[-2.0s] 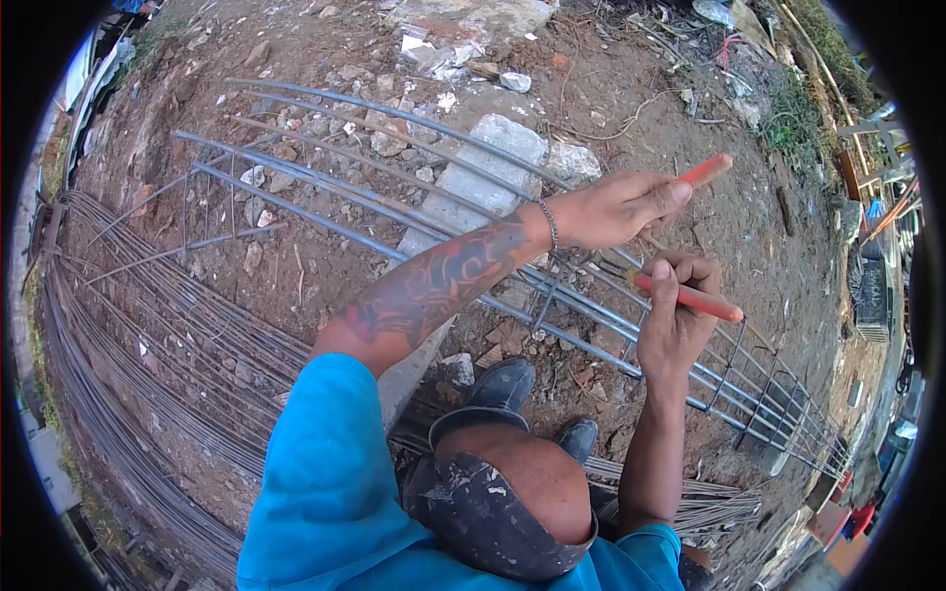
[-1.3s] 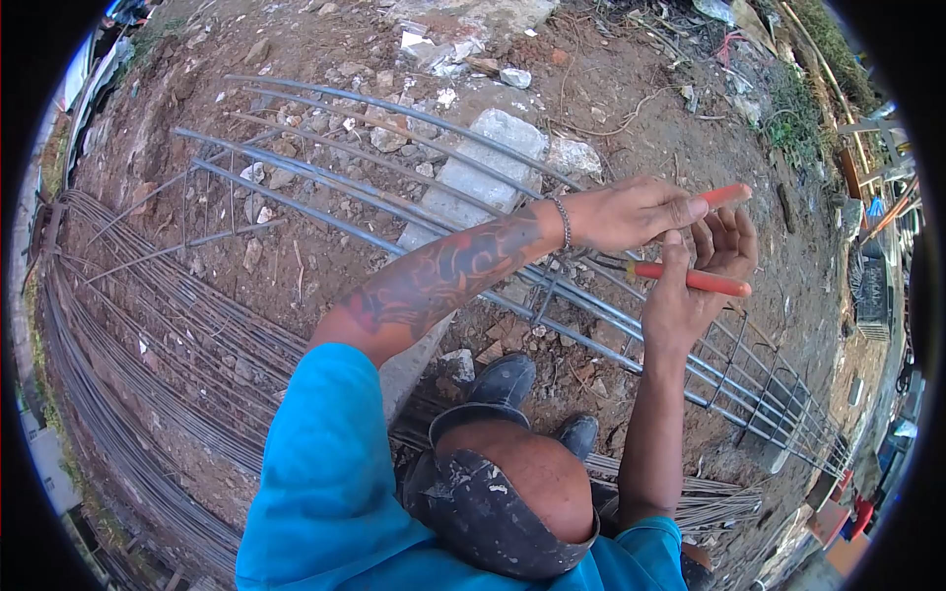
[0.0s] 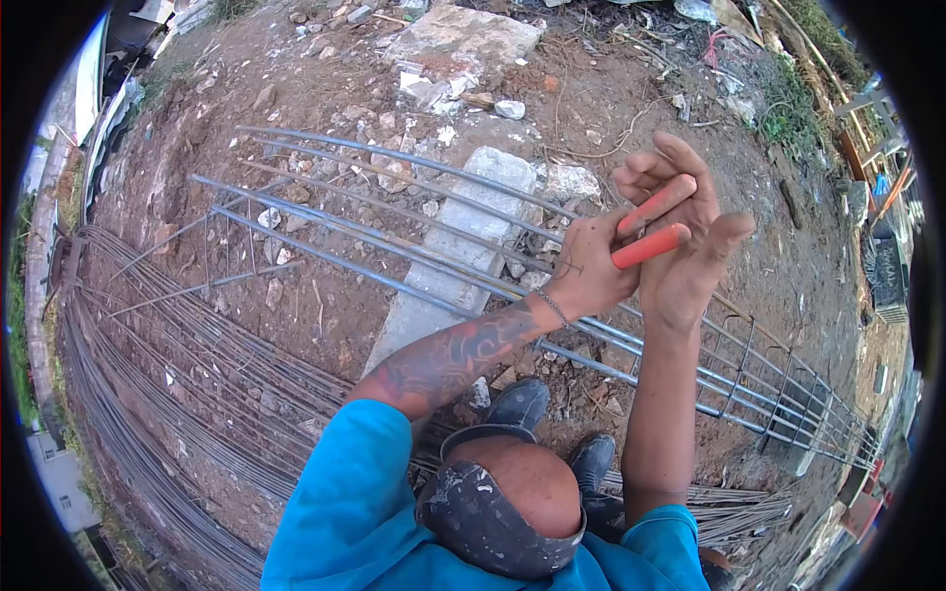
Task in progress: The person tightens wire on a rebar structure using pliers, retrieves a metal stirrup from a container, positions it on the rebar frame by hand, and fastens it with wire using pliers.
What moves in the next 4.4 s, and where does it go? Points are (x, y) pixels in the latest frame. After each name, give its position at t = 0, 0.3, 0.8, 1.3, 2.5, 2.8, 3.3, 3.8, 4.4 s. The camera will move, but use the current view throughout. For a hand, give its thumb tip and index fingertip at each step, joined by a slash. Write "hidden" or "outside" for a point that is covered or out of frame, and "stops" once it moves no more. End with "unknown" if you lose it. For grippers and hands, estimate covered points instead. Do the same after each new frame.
red-handled pliers: (624, 244) (630, 190) (610, 206) (639, 217) (674, 256) (684, 269) (625, 228) (644, 233) (643, 172)
left hand: (651, 247)/(638, 236) (636, 238)/(613, 208) (626, 228)/(624, 220) (654, 239)/(635, 226) (655, 254)/(641, 239) (678, 280)/(688, 253) (653, 250)/(636, 225) (637, 292)/(637, 276) (648, 212)/(653, 152)
right hand: (708, 238)/(625, 185) (655, 112)/(642, 138) (637, 101)/(631, 126) (665, 138)/(674, 161) (684, 179)/(703, 190) (717, 247)/(693, 234) (632, 167)/(653, 147) (680, 204)/(639, 229) (643, 132)/(636, 120)

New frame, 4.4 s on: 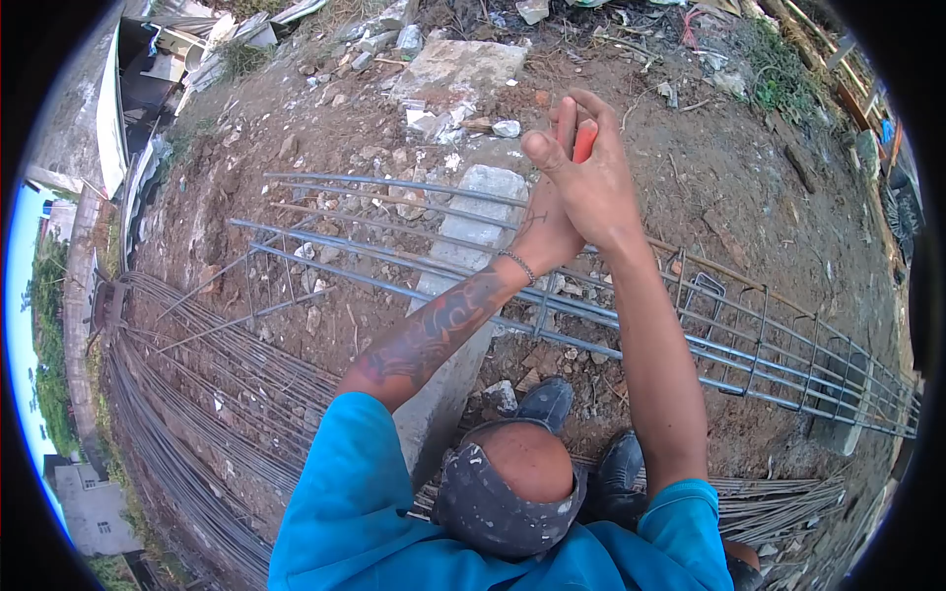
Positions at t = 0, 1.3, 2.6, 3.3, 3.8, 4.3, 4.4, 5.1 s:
red-handled pliers: (579, 151) (767, 302) (776, 580) hidden hidden hidden hidden hidden
left hand: (606, 188)/(594, 133) (653, 246)/(636, 236) (608, 324)/(607, 285) outside/(282, 570) unknown
right hand: (543, 114)/(558, 108) (832, 263)/(832, 201) (804, 549)/(819, 524) unknown

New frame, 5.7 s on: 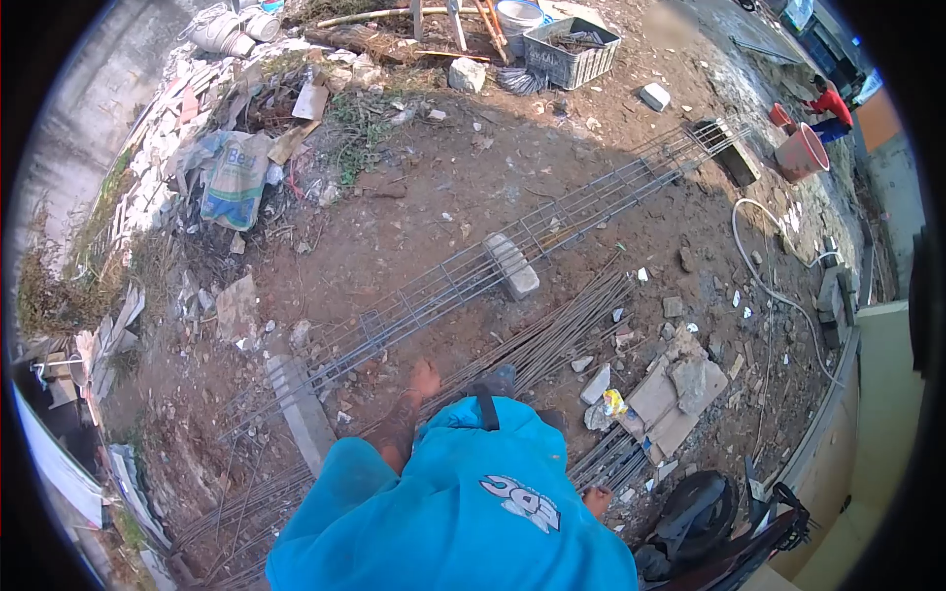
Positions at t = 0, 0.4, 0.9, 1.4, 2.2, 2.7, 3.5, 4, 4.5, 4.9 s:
red-handled pliers: hidden hidden (718, 203) (694, 134) (636, 110) (652, 123) (674, 143) (727, 224) (733, 243) (689, 321)
rectangular metal stirrup: hidden hidden hidden hidden hidden hidden (579, 36) (630, 136) (621, 180) (570, 200)
left hand: (431, 365)/(429, 364) (448, 363)/(455, 370) (664, 188)/(658, 192) (695, 151)/(684, 146) (643, 112)/(638, 115) unknown
right hand: (594, 483)/(603, 480) (659, 405)/(662, 403) (723, 175)/(727, 172) (702, 106)/(702, 113) (709, 177)/(710, 180) unknown

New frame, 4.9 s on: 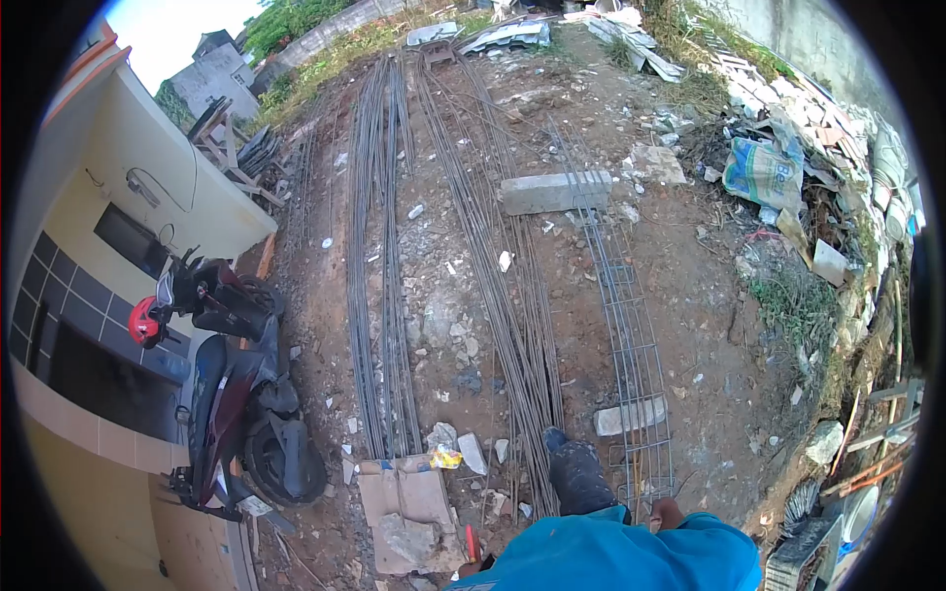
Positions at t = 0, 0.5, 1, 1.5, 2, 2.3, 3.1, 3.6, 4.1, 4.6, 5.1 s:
red-handled pliers: (471, 547) (438, 424) (397, 302) (433, 141) (430, 124) (468, 88) (532, 157) (516, 170) stops
rectangular metal stirrup: (668, 491) (509, 249) (544, 200) (538, 146) (533, 105) (519, 98) (545, 129) (540, 112) (560, 123) (567, 137) (574, 155)
left hand: (481, 546)/(478, 551) (446, 432)/(444, 436) (408, 296)/(405, 307) (430, 145)/(425, 151) (428, 127)/(421, 129) (460, 87)/(456, 88) (527, 151)/(532, 153) (514, 163)/(520, 168) stops
right hand: (652, 513)/(654, 515) (523, 239)/(519, 249) (538, 211)/(536, 216) (549, 191)/(551, 198) (530, 110)/(528, 113) (511, 99)/(508, 103) (534, 131)/(533, 134) (539, 114)/(537, 116) (553, 122)/(553, 124) (560, 138)/(559, 141) (566, 157)/(566, 161)

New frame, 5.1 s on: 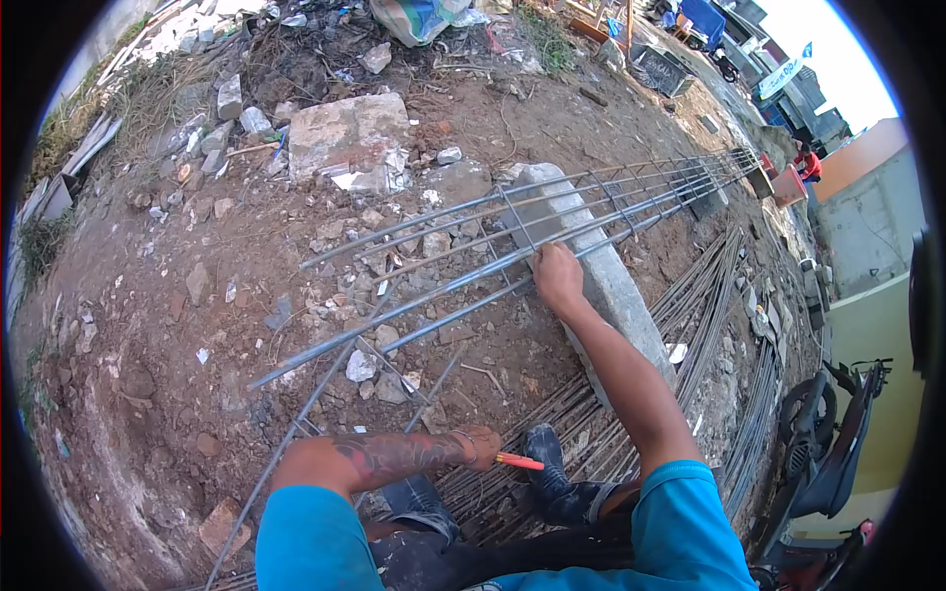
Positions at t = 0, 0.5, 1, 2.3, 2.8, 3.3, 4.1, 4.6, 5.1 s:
red-handled pliers: (507, 458) (497, 421) (522, 363) (517, 353) stops
rectangular metal stirrup: (513, 236) (523, 233) (523, 233) (554, 230) (554, 227) (556, 232) (557, 221) stops
left hand: (484, 459)/(483, 449) (478, 433)/(479, 416) (509, 384)/(508, 372) (564, 236)/(532, 179) (566, 233)/(535, 176) (566, 234)/(534, 178) (590, 281)/(590, 263) (497, 411)/(491, 409) (522, 379)/(512, 374)
right hand: (536, 257)/(540, 258) (581, 250)/(601, 219) (583, 256)/(597, 211) (583, 259)/(595, 213) unknown

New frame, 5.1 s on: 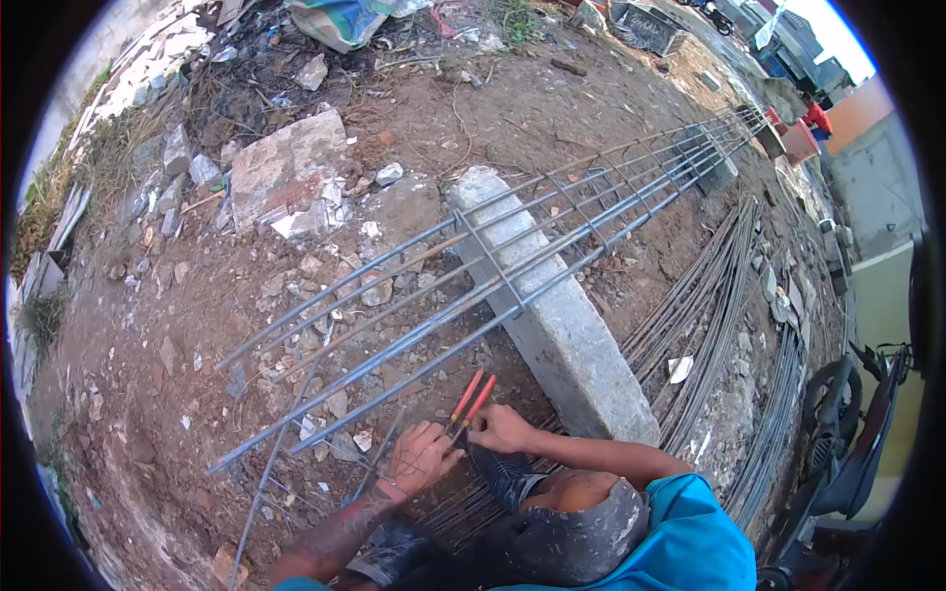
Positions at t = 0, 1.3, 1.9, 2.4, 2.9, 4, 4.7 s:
thin piece of tie wire: (460, 433) (491, 377) (496, 379) (511, 354) (511, 356) (527, 331) (527, 326)
left hand: (457, 455)/(445, 450) (464, 375)/(496, 386) (469, 370)/(493, 366) (525, 409)/(508, 364) (539, 404)/(510, 391) (510, 375)/(511, 414) (496, 371)/(502, 419)
right hand: (472, 438)/(481, 434) (509, 357)/(492, 360) (514, 337)/(510, 346) (523, 320)/(521, 327) (535, 311)/(523, 311) (547, 300)/(533, 292) (559, 296)/(539, 293)

